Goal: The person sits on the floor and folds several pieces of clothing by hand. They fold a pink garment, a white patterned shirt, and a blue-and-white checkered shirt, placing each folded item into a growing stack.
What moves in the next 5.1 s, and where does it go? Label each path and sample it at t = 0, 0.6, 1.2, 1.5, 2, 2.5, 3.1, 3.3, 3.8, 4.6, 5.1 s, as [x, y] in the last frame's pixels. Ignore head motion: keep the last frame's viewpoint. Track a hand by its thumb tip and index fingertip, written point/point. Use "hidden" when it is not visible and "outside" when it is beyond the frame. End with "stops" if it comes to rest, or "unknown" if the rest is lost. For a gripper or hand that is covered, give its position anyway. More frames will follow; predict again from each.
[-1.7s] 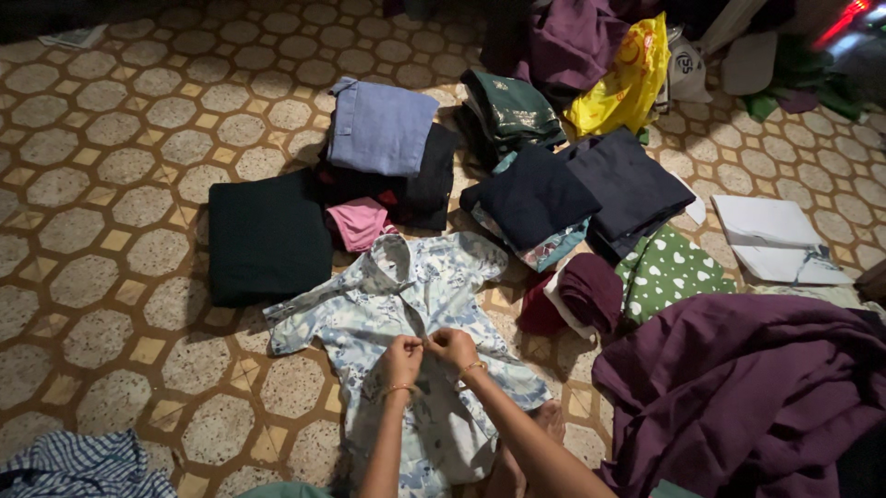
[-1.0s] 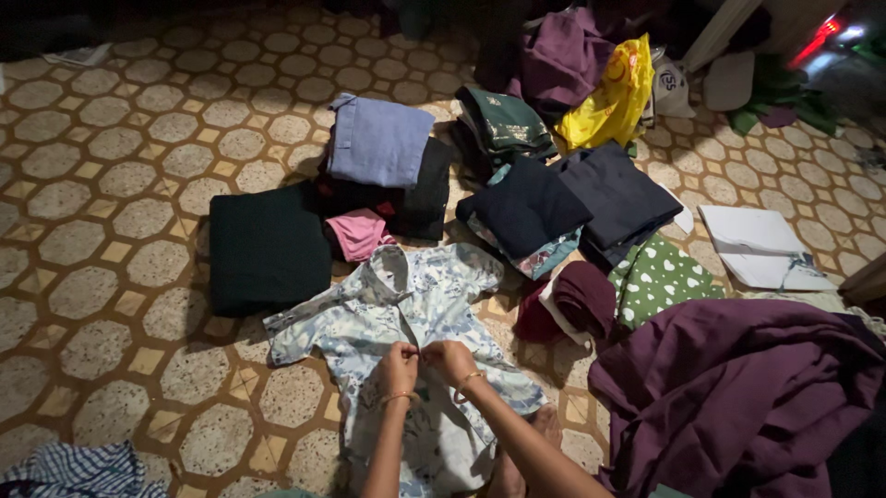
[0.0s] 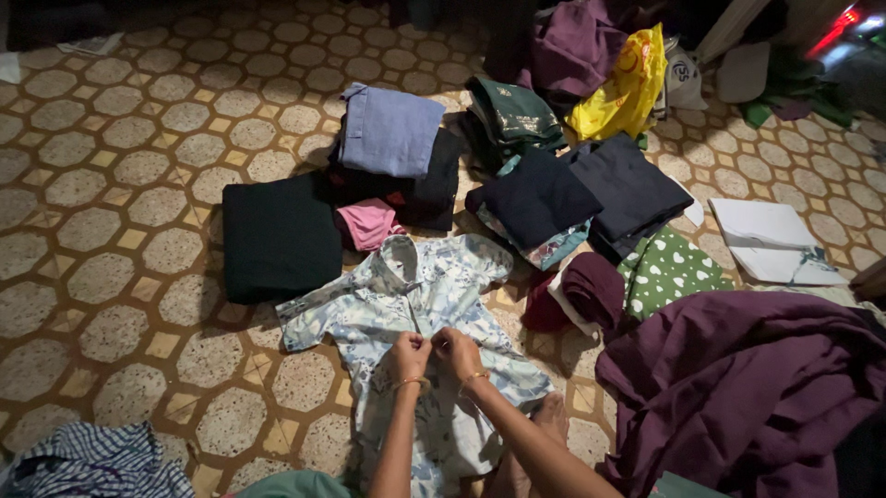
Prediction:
white shirt with blue floral pattern: [426, 354] [425, 355] [425, 355] [426, 355] [423, 344] [419, 329] stops
left hand: [427, 339]/[419, 338] [425, 336]/[418, 337] [425, 336]/[418, 330] [406, 325]/[396, 318] [382, 311]/[359, 293] [378, 303]/[366, 288] [427, 398]/[421, 394] [426, 399]/[423, 396] [440, 411]/[438, 408] [443, 402]/[439, 397] [442, 404]/[437, 397]
right hand: [438, 346]/[436, 339] [432, 348]/[437, 342] [430, 339]/[430, 344] [452, 317]/[455, 316] [455, 326]/[466, 297] [455, 310]/[461, 297] [457, 374]/[464, 363] [464, 355]/[466, 351] [459, 391]/[461, 387] [452, 398]/[459, 405] [449, 401]/[458, 398]

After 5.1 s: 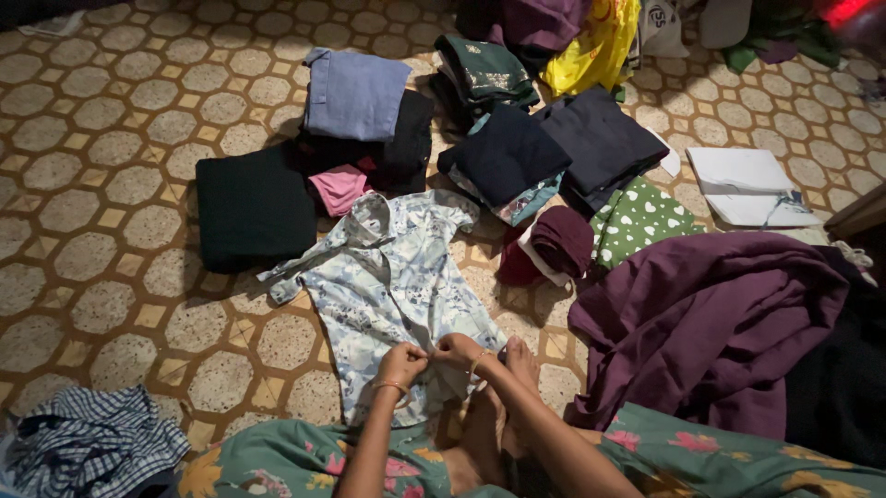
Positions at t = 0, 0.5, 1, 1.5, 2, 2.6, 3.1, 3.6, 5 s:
left hand: [427, 361]/[422, 355] [427, 357]/[420, 351] [427, 352]/[420, 351] [426, 346]/[418, 348] [421, 346]/[416, 345] [424, 349]/[411, 343] stops
right hand: [432, 357]/[442, 355] [436, 353]/[438, 358] [429, 356]/[435, 355] [428, 353]/[433, 347] [427, 353]/[426, 350] [426, 350]/[428, 345] [425, 342]/[432, 346] [423, 355]/[424, 351] [429, 345]/[435, 337]

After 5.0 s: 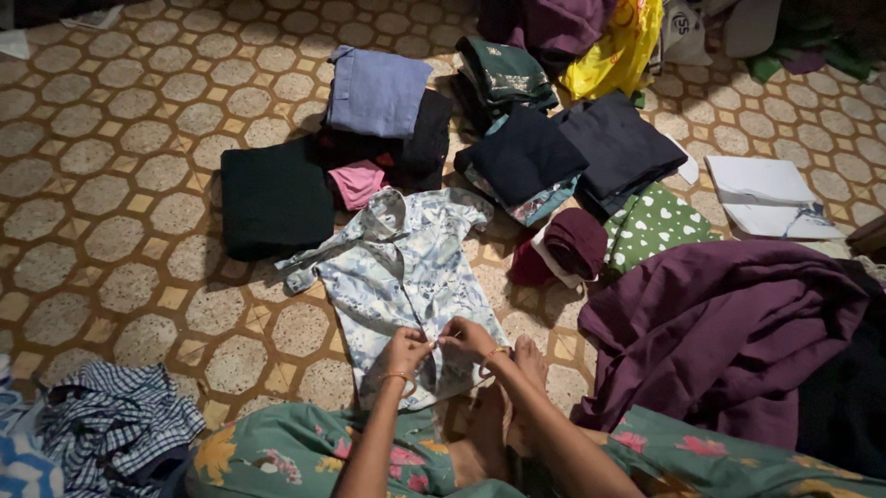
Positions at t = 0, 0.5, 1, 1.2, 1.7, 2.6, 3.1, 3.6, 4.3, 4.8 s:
white shirt with blue floral pattern: [408, 290] [419, 296] [445, 341] [447, 334] [443, 350] [398, 268] [405, 304] [402, 296] stops
left hand: [436, 341]/[420, 335] [380, 351]/[362, 340] [434, 337]/[421, 330] [426, 309]/[407, 282] [369, 289]/[340, 285] [295, 350]/[304, 336] [351, 424]/[361, 393] [312, 309]/[302, 313] [340, 343]/[311, 323] [317, 315]/[305, 321]
right hand: [440, 340]/[447, 333] [484, 324]/[496, 318] [539, 303]/[545, 299] [539, 300]/[543, 293] [526, 293]/[532, 285] [530, 281]/[520, 286] [519, 324]/[519, 320] [504, 282]/[509, 276] stops

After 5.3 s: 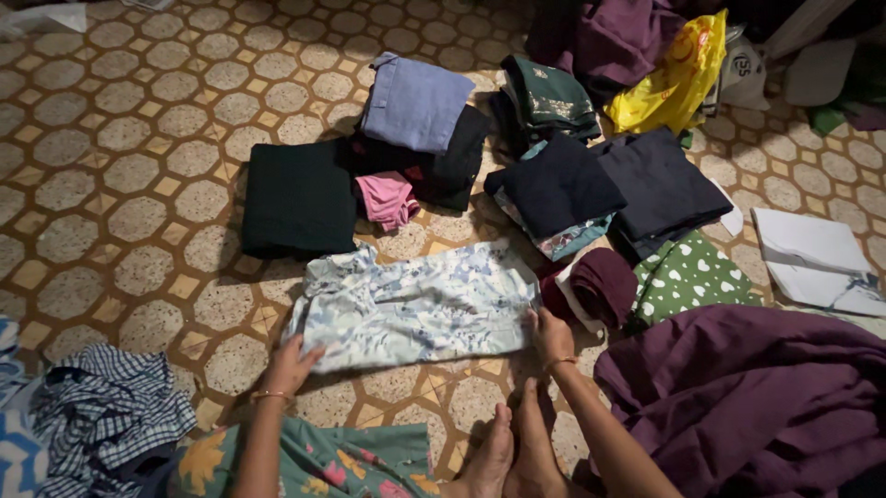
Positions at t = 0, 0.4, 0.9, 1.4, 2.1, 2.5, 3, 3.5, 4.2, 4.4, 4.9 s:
white shirt with blue floral pattern: [415, 310] [415, 320] [415, 327] [418, 326] [404, 331] stops
left hand: [325, 348]/[307, 344] [321, 350]/[292, 341] [360, 369]/[350, 371] [326, 302]/[330, 298] [340, 323]/[338, 312] [339, 320]/[344, 316] [342, 334]/[339, 327] [338, 337]/[336, 329] [334, 318]/[332, 315] stops
right hand: [531, 314]/[537, 317] [523, 311]/[530, 311] [500, 327]/[512, 330] [427, 352]/[433, 351] [352, 318]/[351, 309] [366, 321]/[361, 313] [367, 316]/[370, 309] [362, 327]/[360, 319] [380, 319]/[368, 313] [376, 332]/[363, 324] [375, 327]/[374, 317]

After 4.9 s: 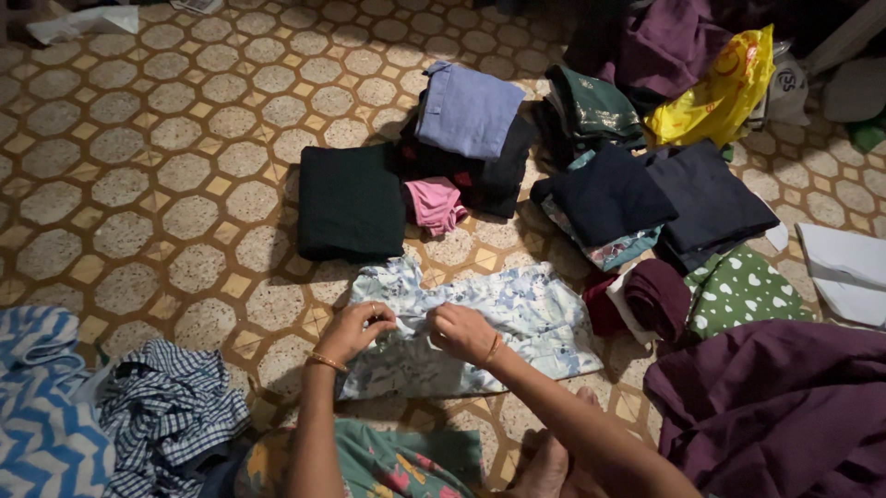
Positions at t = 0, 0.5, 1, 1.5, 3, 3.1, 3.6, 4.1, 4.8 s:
left hand: [393, 326]/[392, 320] [395, 323]/[394, 317] [393, 326]/[393, 320] [397, 329]/[389, 316] [371, 395]/[354, 386] [372, 403]/[356, 393] [378, 371]/[354, 363] [388, 349]/[376, 347] [396, 353]/[376, 333]
right hand: [432, 333]/[432, 323] [453, 324]/[442, 318] [430, 337]/[435, 322] [438, 322]/[434, 308] [576, 337]/[589, 332] [577, 339]/[591, 333] [555, 338]/[563, 318] [512, 345]/[515, 333] [549, 347]/[549, 339]

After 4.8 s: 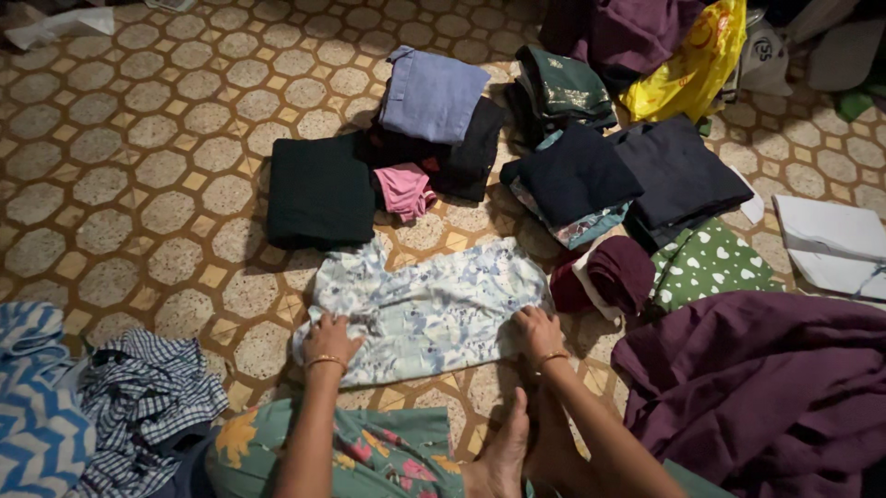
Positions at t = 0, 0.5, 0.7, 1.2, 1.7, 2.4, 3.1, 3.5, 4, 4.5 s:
white shirt with blue floral pattern: [426, 314] [420, 330] [421, 329] [421, 325] [422, 325] [418, 322] [421, 327] [420, 329] [420, 339] [420, 338]
left hand: [363, 341]/[344, 322] [384, 317]/[379, 299] [390, 322]/[371, 289] [401, 320]/[369, 282] [407, 324]/[366, 284] [408, 325]/[365, 284] [387, 304]/[356, 286] [338, 257]/[324, 271] [337, 335]/[327, 323] [346, 382]/[336, 372]
right hand: [517, 330]/[518, 322] [455, 332]/[443, 309] [448, 325]/[453, 291] [406, 345]/[403, 304] [511, 259]/[525, 254] [444, 285]/[445, 265] [503, 260]/[509, 233] [487, 257]/[483, 242] [513, 291]/[508, 279] [523, 302]/[515, 290]

